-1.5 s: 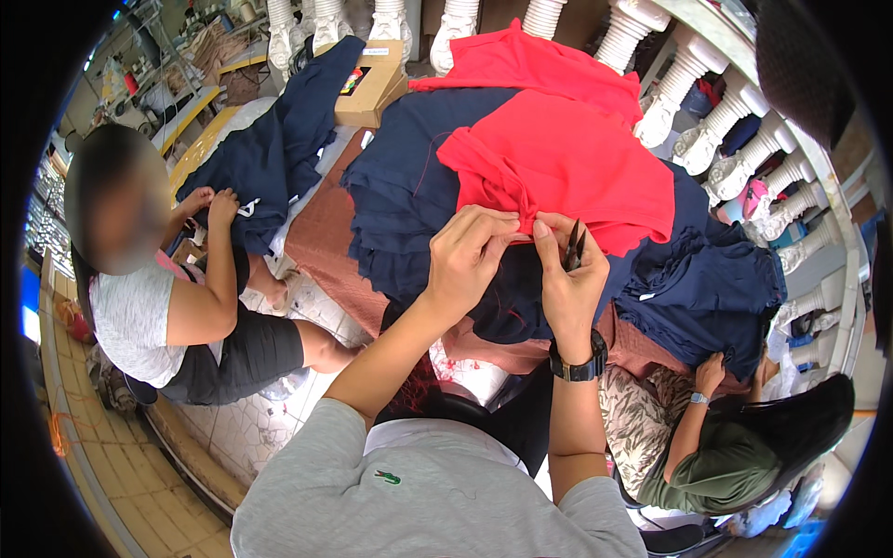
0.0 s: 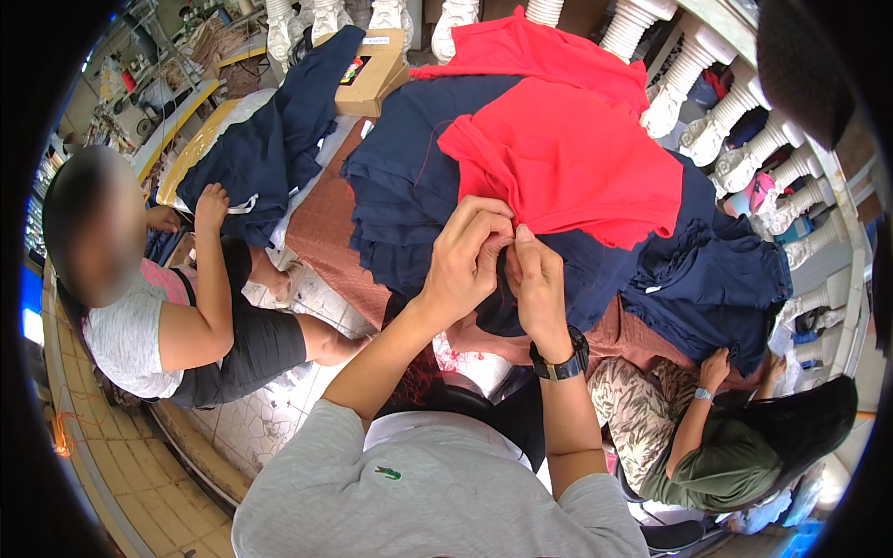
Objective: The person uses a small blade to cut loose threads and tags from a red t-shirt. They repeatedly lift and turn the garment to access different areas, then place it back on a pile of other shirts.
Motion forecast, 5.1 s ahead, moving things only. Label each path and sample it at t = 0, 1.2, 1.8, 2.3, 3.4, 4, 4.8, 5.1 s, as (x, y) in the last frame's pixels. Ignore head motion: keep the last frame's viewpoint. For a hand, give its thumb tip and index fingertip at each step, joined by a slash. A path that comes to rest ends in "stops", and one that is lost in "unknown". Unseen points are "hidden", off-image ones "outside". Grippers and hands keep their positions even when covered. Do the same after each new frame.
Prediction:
black thread snips: (513, 246) (565, 235) (609, 274) (517, 258) hidden (478, 263) (546, 253) (582, 259)
left hand: (504, 229)/(502, 231) (493, 201)/(490, 207) (512, 233)/(509, 230) (500, 240)/(500, 243) (466, 225)/(462, 229) (457, 247)/(452, 251) (471, 241)/(467, 224) (483, 235)/(479, 215)
right hand: (523, 233)/(511, 272) (536, 217)/(537, 223) (570, 237)/(554, 248) (531, 236)/(511, 284) (497, 258)/(489, 276) (484, 235)/(464, 273) (539, 246)/(540, 217) (560, 246)/(559, 225)

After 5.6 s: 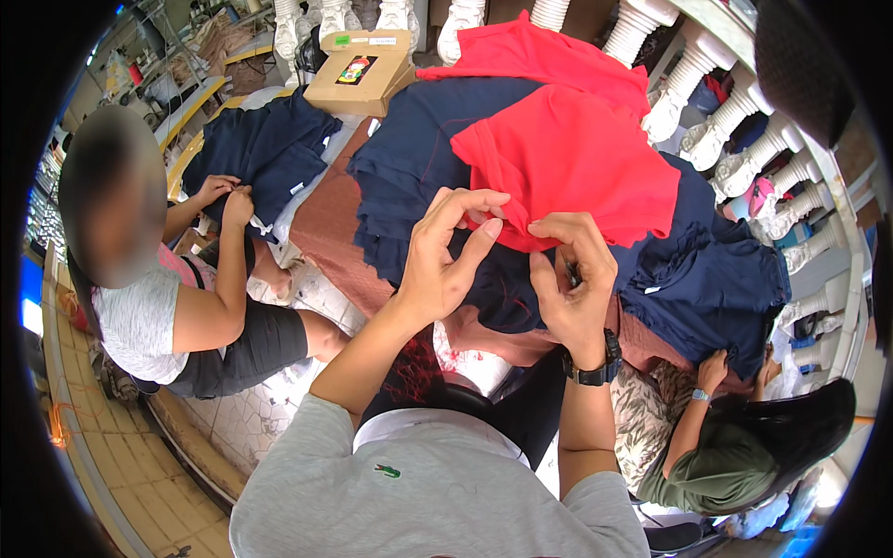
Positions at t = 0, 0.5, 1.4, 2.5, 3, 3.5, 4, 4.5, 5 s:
black thread snips: (571, 268) (537, 264) hidden (574, 258) (591, 206) (578, 238) (524, 257) (543, 257) (562, 257)
left hand: (497, 227)/(505, 200) (500, 229)/(497, 208) (507, 253)/(503, 247) (507, 227)/(505, 212) (483, 253)/(476, 231) (528, 222)/(522, 212) (510, 224)/(505, 230) (511, 274)/(504, 275) (501, 247)/(497, 242)
right hand: (540, 256)/(540, 233) (520, 237)/(527, 231) (511, 275)/(514, 288) (550, 245)/(546, 223) (564, 187)/(553, 203) (549, 220)/(540, 225) (532, 254)/(511, 268) (566, 245)/(548, 273) (533, 240)/(543, 218)

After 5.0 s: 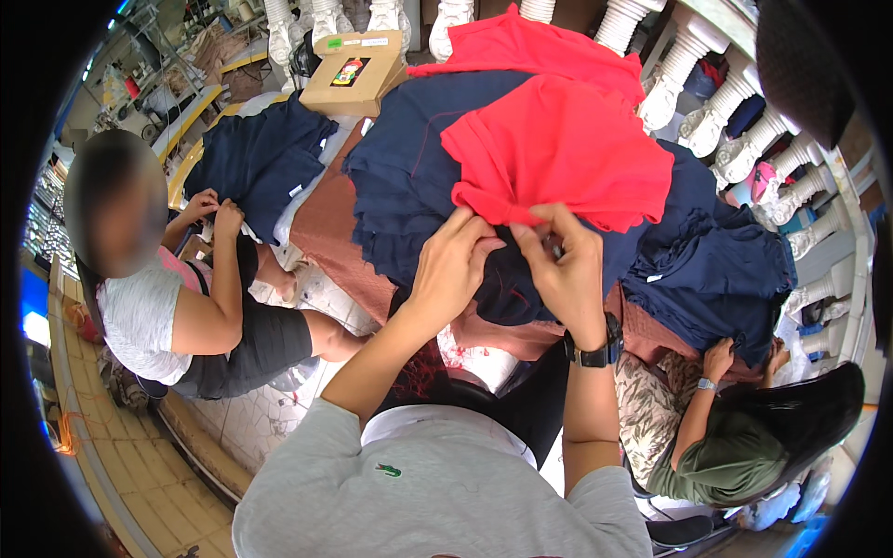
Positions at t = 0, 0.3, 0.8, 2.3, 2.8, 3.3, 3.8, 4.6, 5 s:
red t-shirt: (558, 151) (550, 153) (549, 143) (515, 175) (521, 173) (517, 187) (530, 148) (522, 171) (523, 176)
black thread snips: (554, 246) (576, 140) (579, 71) (654, 195) (631, 132) (642, 234) (701, 115) (568, 257) (580, 269)
left hand: (494, 239)/(489, 234) (461, 339)/(476, 336) (421, 398)/(419, 389) (577, 140)/(572, 125) (600, 53)/(593, 53) (429, 164)/(437, 131) (546, 105)/(505, 34) (537, 188)/(519, 169) (516, 176)/(507, 177)
right hand: (524, 230)/(532, 207) (536, 138)/(545, 128) (529, 70)/(535, 56) (631, 180)/(629, 180) (605, 122)/(614, 124) (611, 220)/(615, 206) (683, 99)/(682, 85) (550, 243)/(563, 238) (553, 245)/(565, 240)

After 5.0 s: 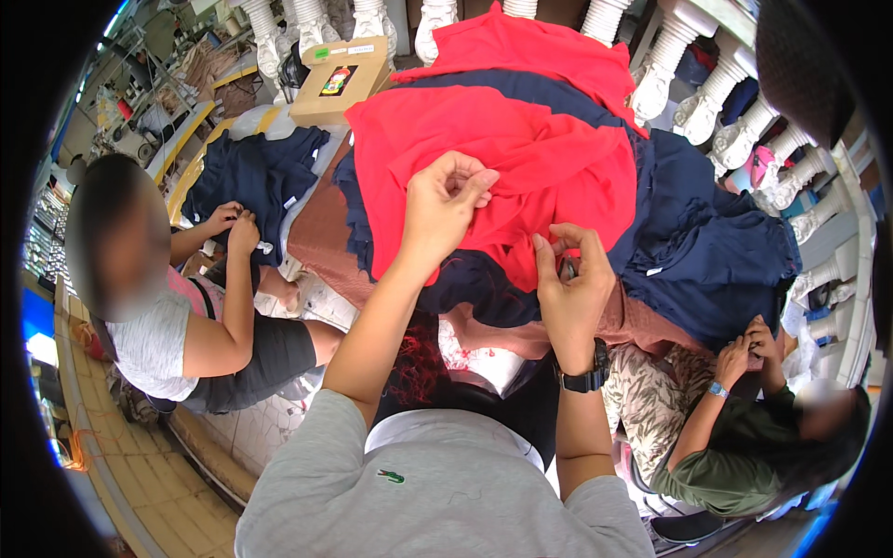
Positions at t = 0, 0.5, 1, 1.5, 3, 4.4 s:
red t-shirt: (502, 174) (492, 173) (486, 171) (483, 165) (478, 167) (466, 169)
black thread snips: (567, 266) (503, 252) (492, 254) (505, 238) (490, 258) (482, 276)
left hand: (495, 175)/(487, 176) (447, 221)/(439, 205) (461, 248)/(461, 242) (457, 299)/(456, 294) (442, 215)/(438, 216) (431, 251)/(416, 237)
right hand: (537, 243)/(549, 237) (520, 219)/(475, 257) (502, 222)/(477, 267) (514, 210)/(494, 259) (460, 248)/(465, 231) (454, 270)/(471, 247)

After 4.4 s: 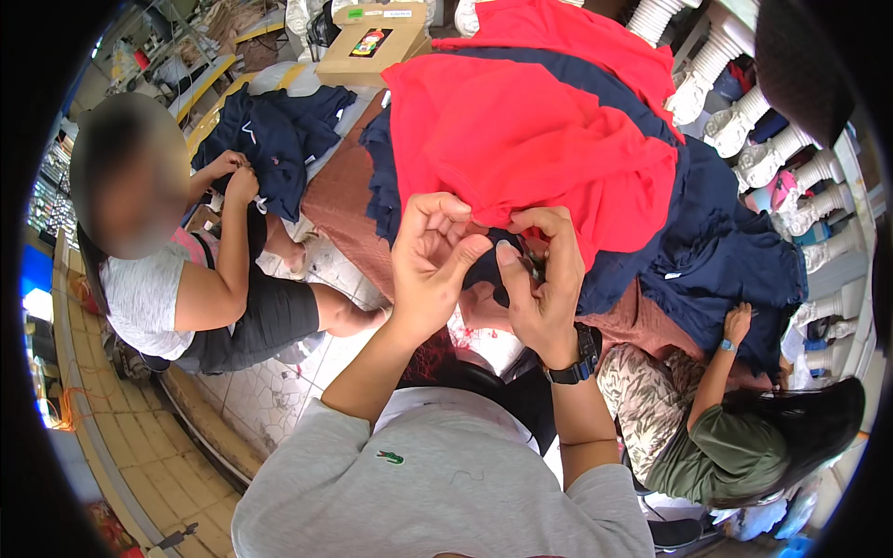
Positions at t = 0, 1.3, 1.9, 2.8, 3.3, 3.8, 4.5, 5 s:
red t-shirt: (530, 146) (525, 150) (527, 149) (544, 133) (556, 149) (543, 148) (555, 144) (551, 155)
black thread snips: (530, 259) (470, 249) (544, 298) (602, 206) (656, 191) (641, 213) (593, 240) (656, 276)
left hand: (480, 226)/(465, 209) (456, 240)/(452, 240) (448, 271)/(449, 258) (560, 172)/(550, 177) (568, 137)/(569, 138) (595, 178)/(587, 175) (595, 200)/(591, 200) (511, 275)/(515, 254)
right hand: (500, 249)/(523, 228) (476, 250)/(481, 272) (499, 286)/(523, 276) (576, 191)/(592, 164) (622, 167)/(608, 165) (618, 193)/(606, 190) (615, 215)/(577, 241) (672, 244)/(643, 260)

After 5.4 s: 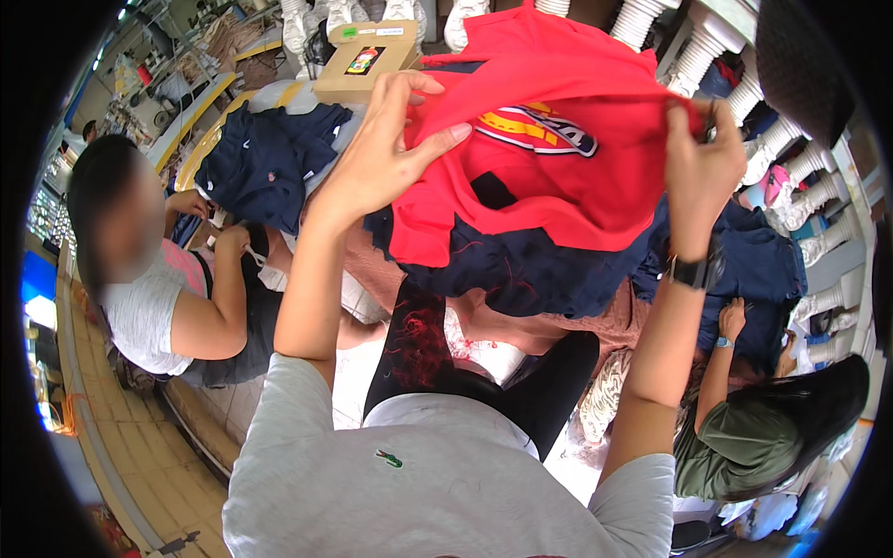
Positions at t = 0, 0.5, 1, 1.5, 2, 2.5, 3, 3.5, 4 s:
red t-shirt: (533, 153) (520, 164) (516, 170) (515, 174) (514, 174) (513, 176) (516, 173) (537, 133) (536, 137)
black thread snips: (706, 128) (601, 214) (501, 290) (510, 278) (475, 299) (483, 295) (564, 301) (753, 159) (708, 126)
left hand: (450, 134)/(431, 95) (408, 243)/(395, 224) (459, 249)/(481, 233) (466, 252)/(470, 245) (460, 270)/(456, 271) (461, 293)/(452, 292) (411, 256)/(395, 241) (350, 74)/(356, 77) (392, 60)/(374, 58)
right hand: (673, 107)/(683, 111) (534, 276)/(554, 241) (472, 280)/(471, 279) (485, 257)/(479, 265) (484, 279)/(465, 305) (491, 268)/(472, 298) (548, 289)/(569, 282) (727, 131)/(735, 141) (687, 108)/(700, 115)

